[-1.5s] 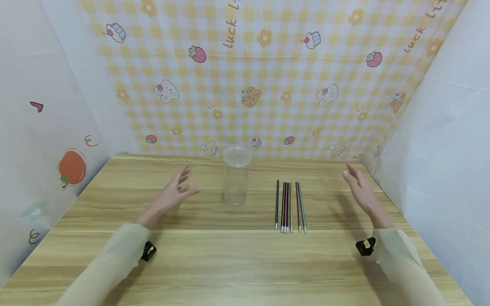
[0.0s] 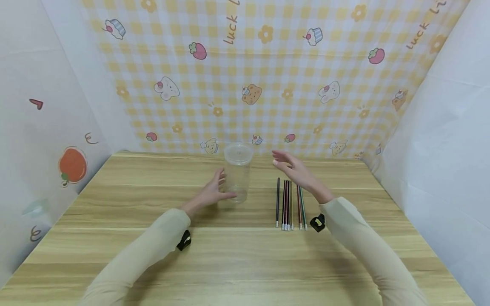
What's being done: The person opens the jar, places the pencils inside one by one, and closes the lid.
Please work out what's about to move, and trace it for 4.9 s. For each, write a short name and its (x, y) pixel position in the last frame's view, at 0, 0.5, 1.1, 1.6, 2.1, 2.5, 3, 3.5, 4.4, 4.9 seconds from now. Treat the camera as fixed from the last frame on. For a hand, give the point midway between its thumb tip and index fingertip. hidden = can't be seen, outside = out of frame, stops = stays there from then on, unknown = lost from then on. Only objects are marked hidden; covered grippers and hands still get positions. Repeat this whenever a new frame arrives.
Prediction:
left hand: (226, 181) (232, 179) (235, 181) stops
right hand: (272, 156) (248, 150) (231, 152) (232, 154) (234, 151) (232, 151) (232, 154) (234, 151) (234, 155) (233, 149)

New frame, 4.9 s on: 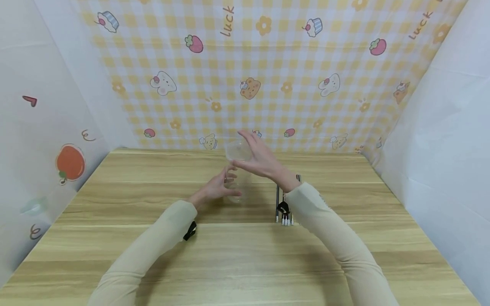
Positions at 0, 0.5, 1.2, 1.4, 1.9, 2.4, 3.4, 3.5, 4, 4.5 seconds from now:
clear plastic jar lid: (239, 149) (238, 149) (238, 148) (239, 149) (239, 149) (239, 149) (239, 149) (239, 149) (238, 145) (252, 126)
right hand: (231, 145) (231, 148) (230, 148) (227, 149) (227, 149) (228, 150) (228, 149) (228, 148) (227, 145) (244, 124)

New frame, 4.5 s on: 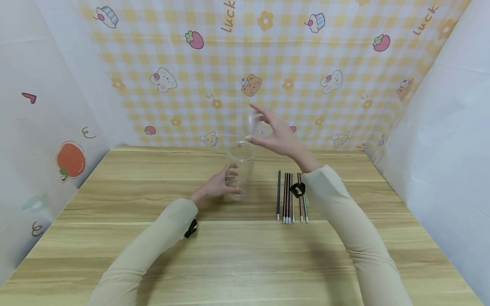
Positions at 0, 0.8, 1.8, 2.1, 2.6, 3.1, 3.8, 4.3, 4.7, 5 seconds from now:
clear plastic jar lid: (253, 124) (282, 129) (323, 150) (329, 160) (332, 171) (331, 180) stops
right hand: (245, 121) (283, 127) (325, 148) (330, 157) (336, 167) (334, 174) (335, 180) (331, 172) (317, 172) (309, 179)

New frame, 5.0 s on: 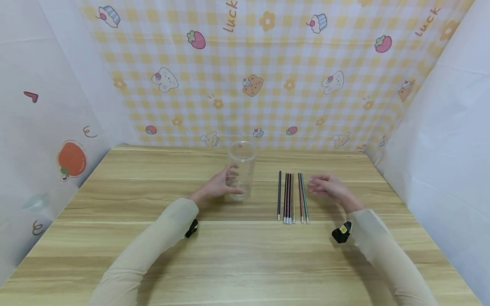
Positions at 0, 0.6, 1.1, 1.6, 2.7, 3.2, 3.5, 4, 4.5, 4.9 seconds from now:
green striped pencil: (305, 197) (305, 197) (303, 198) (303, 197) (304, 159) (296, 131) (280, 135) (259, 147) (249, 155) (250, 163)
right hand: (310, 180) (303, 186) (297, 188) (300, 185) (311, 143) (308, 121) (292, 125) (269, 136) (258, 141) (253, 146)

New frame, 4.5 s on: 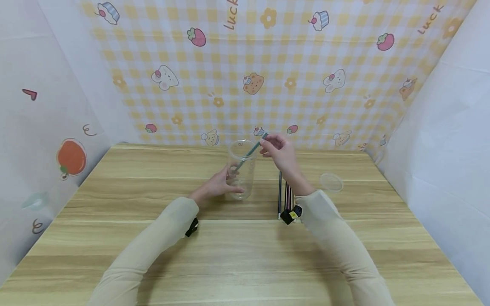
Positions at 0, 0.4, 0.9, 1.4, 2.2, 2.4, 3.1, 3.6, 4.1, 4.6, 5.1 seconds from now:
green striped pencil: (250, 154) (251, 162) (252, 159) (248, 166) (242, 170) stops
right hand: (259, 140) (254, 144) (255, 140) (250, 136) (251, 133) (262, 128) (294, 156) (300, 174) (300, 180) (300, 176) (307, 170)

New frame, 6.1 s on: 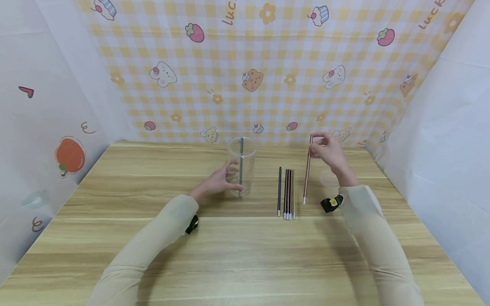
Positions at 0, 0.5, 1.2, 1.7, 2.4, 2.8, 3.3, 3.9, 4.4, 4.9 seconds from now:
red striped pencil: (308, 168) (298, 158) (285, 134) (285, 108) (260, 127) (250, 149) (245, 161) (244, 165) (245, 165) (247, 161)
right hand: (309, 140) (301, 126) (293, 100) (302, 78) (266, 98) (252, 116) (245, 127) (243, 133) stops

